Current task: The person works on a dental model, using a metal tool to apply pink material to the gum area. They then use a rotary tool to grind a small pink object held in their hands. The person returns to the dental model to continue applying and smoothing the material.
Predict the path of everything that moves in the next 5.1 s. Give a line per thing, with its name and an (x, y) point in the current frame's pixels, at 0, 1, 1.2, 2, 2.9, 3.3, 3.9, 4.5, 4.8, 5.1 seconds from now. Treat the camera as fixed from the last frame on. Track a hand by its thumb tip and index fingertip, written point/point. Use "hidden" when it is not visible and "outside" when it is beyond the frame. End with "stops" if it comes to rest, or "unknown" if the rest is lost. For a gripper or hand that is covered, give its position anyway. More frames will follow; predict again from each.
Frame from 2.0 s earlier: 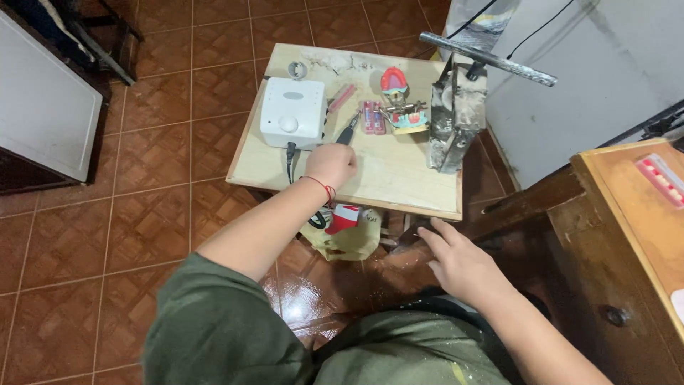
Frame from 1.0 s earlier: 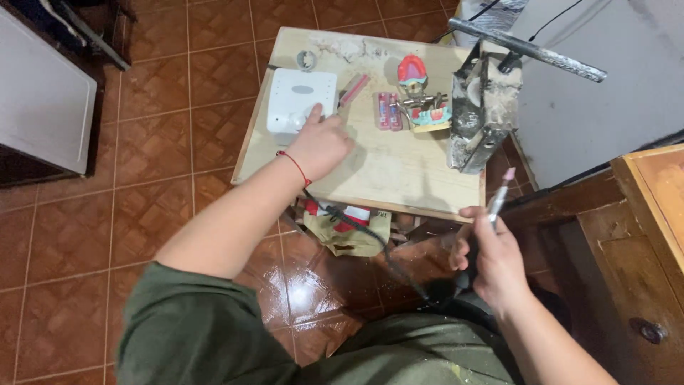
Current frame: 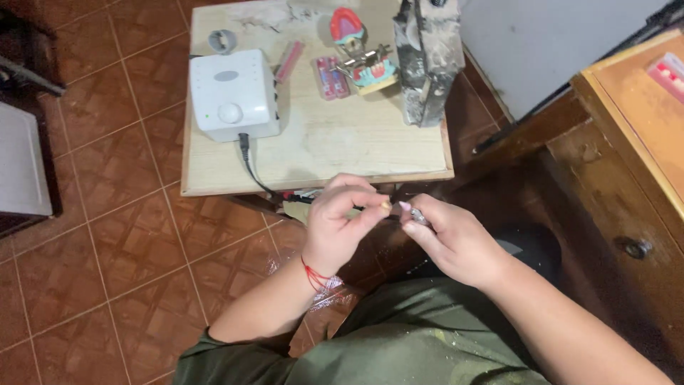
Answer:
rotary tool handpiece: (422, 219) (440, 217) stops
small artificial tooth: (386, 204) (410, 219) stops
left hand: (388, 208)/(384, 201) (412, 218)/(410, 213) (413, 217)/(409, 213) (412, 215)/(408, 212) (412, 216)/(408, 211) stops
right hand: (407, 220)/(406, 222) (404, 228)/(424, 235) (405, 227)/(426, 234) (409, 224)/(428, 232) (408, 220)/(429, 230) (410, 223)/(422, 241) (412, 219)/(427, 234) stops

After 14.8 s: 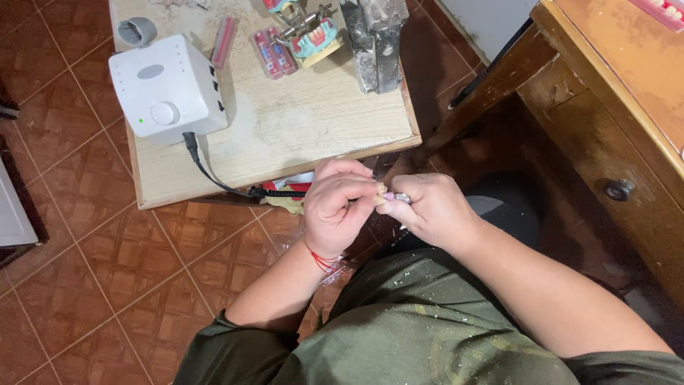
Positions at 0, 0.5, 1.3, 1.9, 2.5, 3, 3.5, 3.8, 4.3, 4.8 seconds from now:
rotary tool handpiece: (404, 198) (427, 181) (425, 181) (436, 166) (445, 169) (345, 141) (237, 103) (250, 110) (250, 110) hidden
left hand: (381, 194)/(380, 189) (385, 190)/(387, 180) (389, 196)/(395, 186) (225, 117)/(226, 118) (297, 156)/(299, 155) (363, 194)/(363, 186) (263, 136)/(258, 131) (281, 132)/(280, 137) (457, 175)/(453, 176) outside
right hand: (380, 195)/(396, 205) (389, 190)/(386, 197) (394, 192)/(392, 196) (403, 177)/(419, 172) (400, 178)/(407, 168) (405, 169)/(422, 132) (446, 173)/(433, 145) (443, 178)/(432, 152) (492, 253)/(471, 217) outside

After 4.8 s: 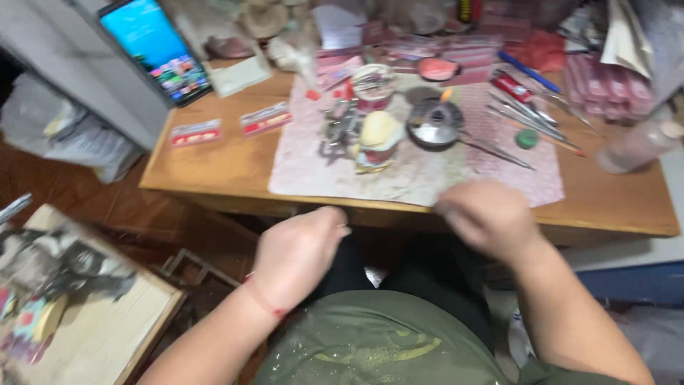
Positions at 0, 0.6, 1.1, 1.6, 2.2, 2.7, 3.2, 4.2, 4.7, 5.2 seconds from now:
metal wax spatula: (494, 152) (497, 136) (488, 143) (472, 150) (412, 149) (447, 126) (466, 127) stops
left hand: (343, 229)/(337, 229) (431, 158)/(435, 159) (389, 158)/(400, 102) (392, 139)/(396, 99) (371, 122)/(358, 76) (363, 109)/(359, 65) (371, 117)/(356, 73) stops
right hand: (442, 210)/(437, 203) (509, 151)/(505, 148) (487, 156)/(496, 134) (448, 148)/(452, 142) (395, 164)/(407, 157) (445, 136)/(443, 120) (468, 133)/(459, 123) stops

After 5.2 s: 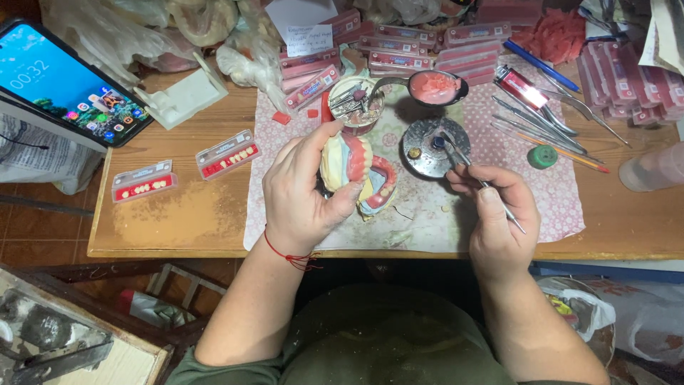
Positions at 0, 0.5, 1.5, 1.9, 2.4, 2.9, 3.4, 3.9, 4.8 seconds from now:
metal wax spatula: (483, 183) (402, 223) (393, 225) (393, 225) (399, 225) (466, 224) (491, 172) (502, 183) (502, 183)
left hand: (362, 187)/(337, 125) (362, 189)/(337, 125) (371, 189)/(343, 127) (371, 190)/(344, 128) (371, 189)/(345, 126) (371, 189)/(345, 127) (364, 192)/(352, 128) stops
right hand: (488, 189)/(475, 171) (409, 266)/(397, 236) (402, 260)/(387, 234) (403, 261)/(388, 237) (412, 259)/(394, 233) (454, 271)/(453, 195) (494, 180)/(494, 176) (446, 215)/(441, 203) (386, 212)/(384, 207)

